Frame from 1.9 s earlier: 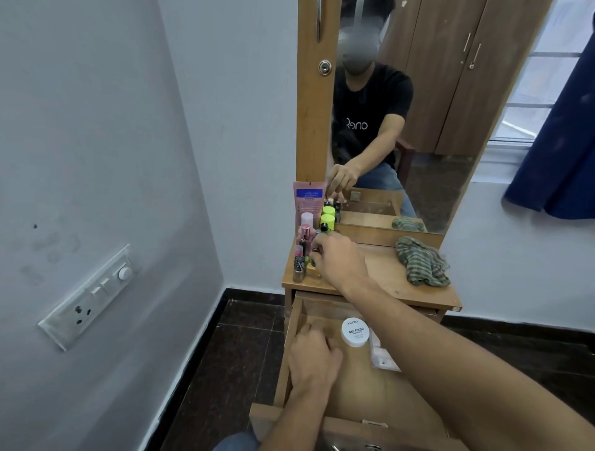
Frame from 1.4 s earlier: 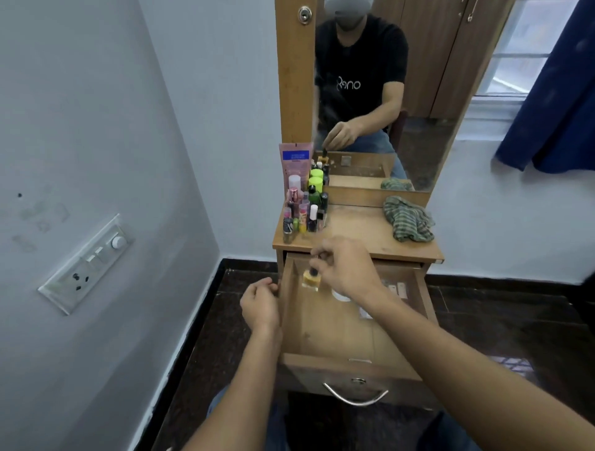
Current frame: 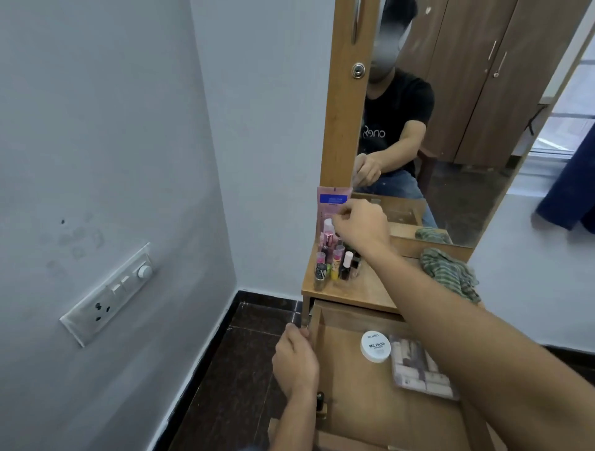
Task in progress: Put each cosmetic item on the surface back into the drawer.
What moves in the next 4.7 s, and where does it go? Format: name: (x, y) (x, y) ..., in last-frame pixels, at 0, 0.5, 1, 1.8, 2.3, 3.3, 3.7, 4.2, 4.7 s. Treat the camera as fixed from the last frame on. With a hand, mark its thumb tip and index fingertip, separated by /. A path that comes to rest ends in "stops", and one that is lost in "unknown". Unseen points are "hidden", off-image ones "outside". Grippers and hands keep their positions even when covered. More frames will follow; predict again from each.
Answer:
pink bottle with lilac cap: (328, 232) (324, 234) (330, 195) (355, 343) (346, 336) (349, 340) stops
glitter nail polish with grey cap: (320, 277) (320, 277) (320, 277) (320, 277) (320, 277) (320, 277) (319, 276) (338, 333) (336, 391)
left hand: (285, 325)/(308, 333) (289, 323)/(315, 338) (290, 322)/(315, 335) (292, 321)/(310, 330) (294, 321)/(312, 331) (296, 321)/(311, 330) (296, 320)/(307, 323) (285, 319)/(312, 331) (288, 318)/(318, 336)
right hand: (339, 217)/(337, 221) (323, 222)/(337, 219) (340, 167)/(347, 177) (353, 339)/(367, 338) (367, 345)/(367, 334) (332, 274)/(343, 276) (319, 267)/(328, 281) (340, 335)/(344, 334) (341, 395)/(340, 387)

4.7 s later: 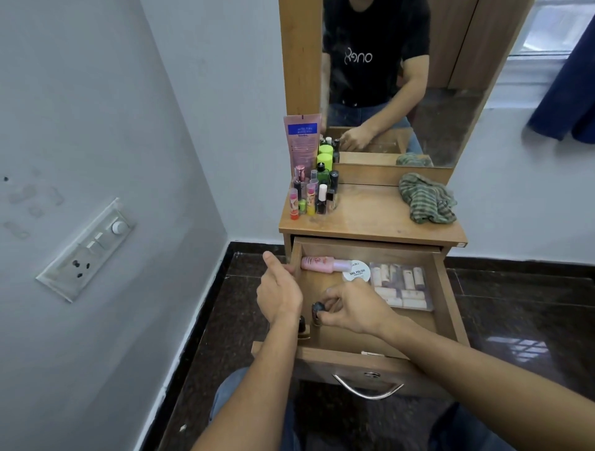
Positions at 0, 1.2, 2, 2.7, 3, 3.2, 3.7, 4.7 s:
red lip balm with pink cap: (294, 205) (293, 205) (308, 273) (310, 305) (312, 310) stops
yellow lip balm with pink cap: (311, 201) (311, 201) (311, 201) (311, 201) (311, 201) (311, 201) (309, 203) (324, 304)
right hand: (320, 317)/(320, 310) (292, 185)/(296, 183) (315, 266)/(310, 263) (310, 305)/(311, 300) (308, 273)/(311, 262) (312, 190)/(312, 183) (306, 189)/(310, 187) (321, 304)/(321, 301)

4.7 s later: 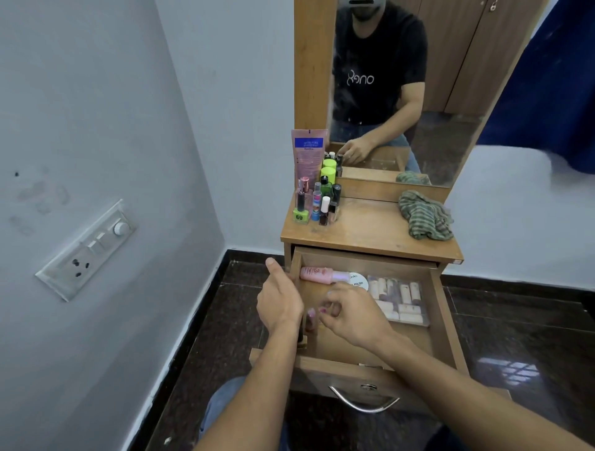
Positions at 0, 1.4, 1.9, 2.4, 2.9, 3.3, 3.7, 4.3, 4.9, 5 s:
dark nail polish with white cap: (324, 211) (323, 211) (336, 245) (339, 319) stops
small beige nail polish with black cap: (332, 213) (332, 213) (332, 213) (332, 213) (332, 213) (332, 213) (330, 211) (334, 311) (329, 321) (327, 319)
left hand: (267, 261)/(297, 279) (267, 262)/(294, 272) (268, 260)/(295, 273) (270, 260)/(298, 279) (270, 261)/(300, 281) (269, 260)/(299, 280) (271, 261)/(294, 273) (270, 261)/(294, 274) (286, 271)/(295, 286) (285, 271)/(294, 288)
right hand: (320, 313)/(320, 311) (324, 202)/(327, 203) (338, 241)/(344, 237) (345, 320)/(345, 315) (341, 322)/(337, 316) (343, 218)/(342, 210) (328, 207)/(331, 202) (326, 317)/(334, 310) (326, 326)/(332, 317) (326, 327)/(331, 320)

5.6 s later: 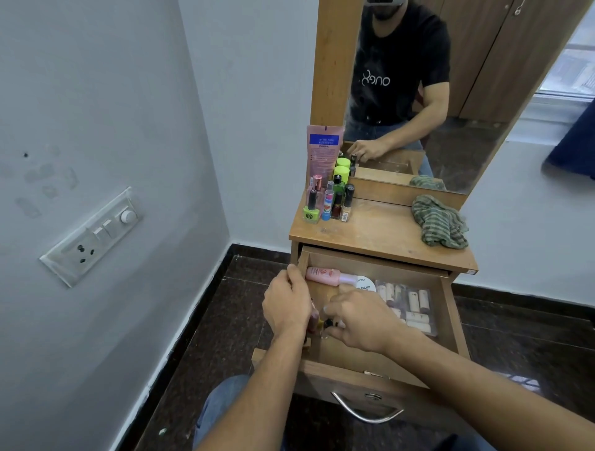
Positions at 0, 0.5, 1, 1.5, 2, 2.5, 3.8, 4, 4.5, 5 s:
yellow lip balm with pink cap: (333, 316) (333, 316) (321, 303) (330, 310) stops
pink perfume bottle with metallic cap: (317, 187) (317, 187) (317, 187) (317, 187) (317, 187) (319, 187) (366, 316) (371, 353) (369, 358) (369, 361)
right hand: (324, 333)/(326, 323) (321, 279)/(322, 284) (312, 289)/(311, 288) (327, 304)/(327, 298) (329, 305)/(329, 289) (316, 171)/(311, 166) (374, 295)/(368, 292) (378, 336)/(367, 329) (371, 353)/(360, 341) (342, 204)/(337, 199)

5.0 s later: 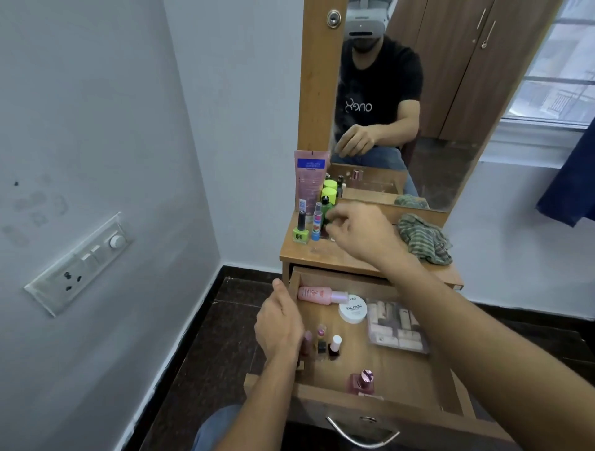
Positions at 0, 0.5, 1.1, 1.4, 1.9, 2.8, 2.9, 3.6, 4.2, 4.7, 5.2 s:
blue lip balm with purple cap: (316, 226) (314, 230) (315, 226) (330, 261) (352, 351) stops
clear nail polish with black cap: (335, 224) (335, 224) (335, 224) (335, 224) (335, 224) (335, 224) (335, 224) (335, 226) (323, 342) (314, 359) (314, 359)
right hand: (330, 225)/(325, 220) (315, 214)/(315, 208) (315, 209)/(318, 196) (337, 246)/(341, 232) (356, 341)/(363, 336) (345, 222)/(343, 215) (340, 203)/(336, 194) (347, 214)/(339, 209) (317, 326)/(326, 325) (309, 351)/(323, 351) (312, 308)/(322, 311)

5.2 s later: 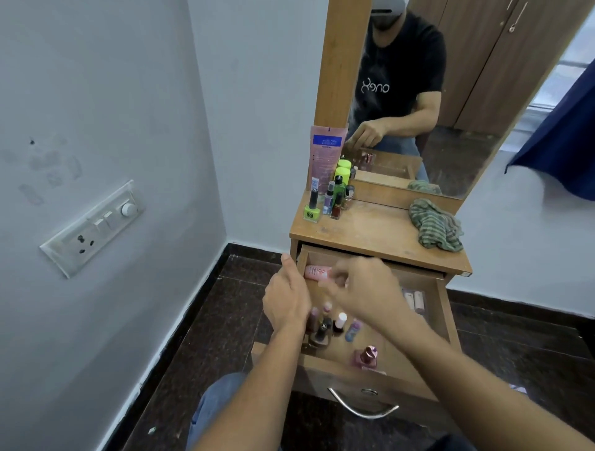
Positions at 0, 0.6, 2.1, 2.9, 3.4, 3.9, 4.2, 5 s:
dark red nail polish with black cap: (337, 208) (335, 208) (338, 338) (338, 341) (338, 341) hidden hidden hidden
lime green nail polish with black cap: (311, 209) (311, 209) (311, 209) (311, 209) (313, 213) (332, 333) (334, 344) (335, 354)
right hand: (321, 284)/(331, 287) (342, 197)/(342, 196) (339, 330)/(343, 324) (317, 189)/(318, 182) (314, 194)/(318, 202) (330, 311)/(337, 313) (331, 329)/(338, 330) (334, 344)/(350, 349)

